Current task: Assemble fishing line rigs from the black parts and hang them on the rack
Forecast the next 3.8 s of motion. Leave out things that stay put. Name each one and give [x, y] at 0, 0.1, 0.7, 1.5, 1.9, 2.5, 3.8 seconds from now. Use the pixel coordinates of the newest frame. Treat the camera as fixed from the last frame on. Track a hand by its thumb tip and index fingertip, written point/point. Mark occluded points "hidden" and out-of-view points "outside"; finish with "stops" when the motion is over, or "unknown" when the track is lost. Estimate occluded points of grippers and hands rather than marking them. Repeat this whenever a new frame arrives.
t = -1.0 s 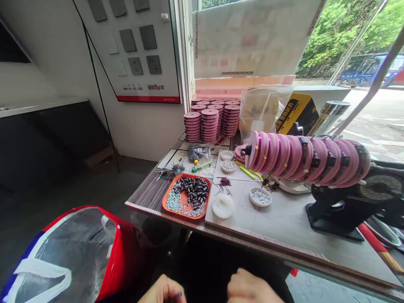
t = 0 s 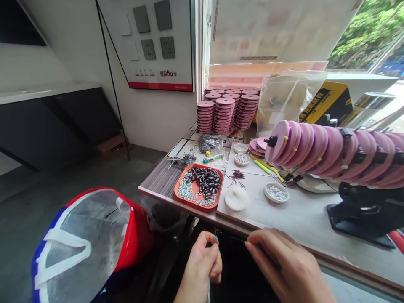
bundle of thin wire threaders with beads: [209, 284] [211, 287] [215, 270] [216, 285] [217, 285] [186, 236] [202, 264]
thin purple fishing line: [235, 239] [232, 249] [232, 249] [232, 254] [233, 255] hidden hidden
left hand: [219, 240]/[218, 247] [220, 240]/[218, 250] [222, 246]/[218, 257] [233, 250]/[226, 263] [233, 251]/[231, 260] [178, 217]/[177, 243] [213, 241]/[214, 257]
right hand: [251, 244]/[249, 252] [250, 255]/[247, 265] [246, 255]/[243, 270] [242, 255]/[237, 258] [244, 257]/[239, 254] [250, 263]/[260, 299] [236, 263]/[245, 286]

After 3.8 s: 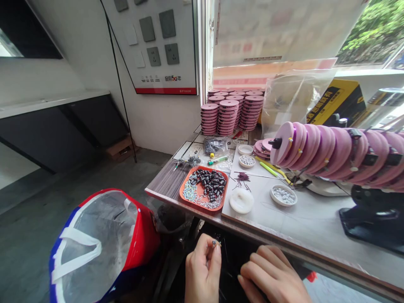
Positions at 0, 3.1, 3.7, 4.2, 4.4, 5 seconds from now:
thin purple fishing line: hidden [230, 258] [226, 267] stops
left hand: [218, 242]/[219, 258] [226, 242]/[218, 236] [230, 252]/[222, 234] stops
right hand: [241, 265]/[252, 289] [251, 266]/[245, 279] [245, 272]/[245, 288] [245, 270]/[244, 288] stops

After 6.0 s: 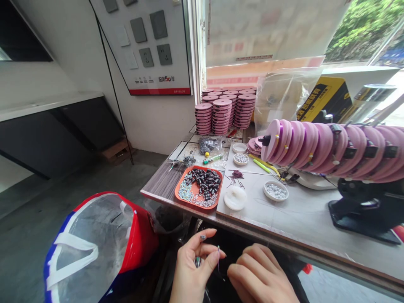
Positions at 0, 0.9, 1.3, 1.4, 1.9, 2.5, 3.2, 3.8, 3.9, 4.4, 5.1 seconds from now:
bundle of thin wire threaders with beads: [198, 263] [197, 265] [198, 263] [198, 263] [199, 264] [199, 264] [206, 273] [214, 277] [213, 281] [213, 286] [208, 266]
thin purple fishing line: [219, 263] [222, 263] [226, 255] [223, 261] [221, 262] [221, 261] [225, 255] [228, 250] [227, 251] [224, 253] [228, 248]
left hand: [222, 249]/[215, 232] [220, 249]/[214, 232] [221, 247]/[215, 230] [222, 247]/[215, 230] [222, 248]/[216, 230] [222, 248]/[216, 230] [227, 260]/[223, 233] [222, 240]/[224, 243] [222, 240]/[224, 246] [221, 239]/[219, 252] [220, 246]/[220, 254]
right hand: [235, 265]/[235, 283] [238, 262]/[239, 279] [241, 259]/[240, 275] [237, 262]/[237, 278] [233, 263]/[234, 279] [234, 263]/[234, 279] [235, 256]/[234, 266] [243, 261]/[240, 270] [243, 261]/[239, 271] [239, 261]/[238, 276] [243, 260]/[240, 270]

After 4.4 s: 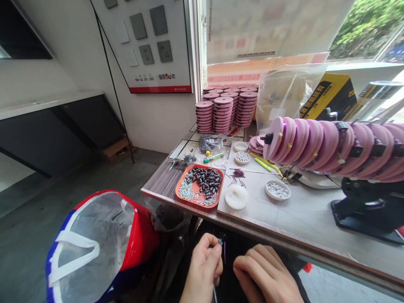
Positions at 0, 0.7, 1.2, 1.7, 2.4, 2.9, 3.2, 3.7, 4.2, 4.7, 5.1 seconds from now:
bundle of thin wire threaders with beads: [213, 284] [209, 265] [210, 265] [185, 240] [205, 253] [207, 255] [204, 256] [213, 286] [208, 283] [211, 283] [212, 285]
thin purple fishing line: [225, 252] [228, 248] [232, 252] [228, 249] [222, 245] [228, 240] hidden hidden hidden [221, 250] [222, 243]
left hand: [222, 238]/[220, 251] [221, 245]/[220, 253] [228, 253]/[230, 261] [192, 223]/[196, 236] [219, 239]/[214, 250] [222, 242]/[219, 255] [223, 246]/[222, 256] [218, 240]/[225, 256] [214, 235]/[213, 243] [220, 240]/[218, 250] [223, 241]/[217, 253]
right hand: [241, 260]/[239, 275] [244, 259]/[241, 269] [245, 256]/[242, 264] [246, 262]/[254, 290] [243, 257]/[238, 270] [246, 252]/[241, 262] [248, 251]/[244, 262] [234, 257]/[233, 264] [249, 258]/[242, 268] [241, 259]/[235, 270] [242, 258]/[235, 269]

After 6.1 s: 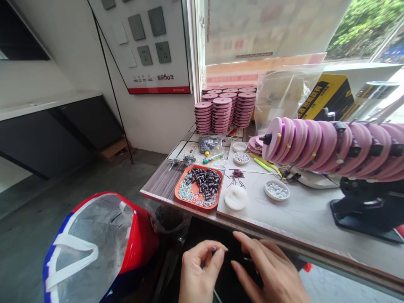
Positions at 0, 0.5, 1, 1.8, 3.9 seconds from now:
bundle of thin wire threaders with beads: [208, 278] [197, 256] [210, 285] [210, 287] hidden
thin purple fishing line: [226, 247] [226, 253] [226, 259] hidden hidden
left hand: [225, 247]/[227, 254] [192, 224]/[197, 238] [221, 241]/[217, 251] [224, 245]/[220, 257] unknown
right hand: [240, 256]/[235, 238] [243, 260]/[250, 288] [241, 258]/[235, 268] [245, 251]/[240, 262] [277, 214]/[257, 207]

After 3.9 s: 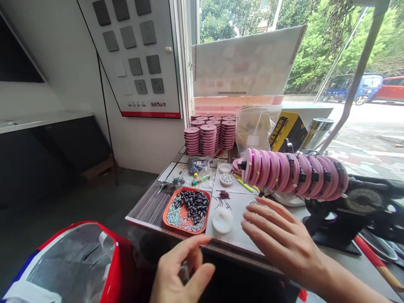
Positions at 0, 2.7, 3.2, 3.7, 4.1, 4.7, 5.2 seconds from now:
bundle of thin wire threaders with beads: hidden hidden hidden [174, 268] [184, 281] [185, 281] [186, 284]
small black rig part: hidden hidden hidden [193, 274] [196, 279] [197, 280] [205, 282]

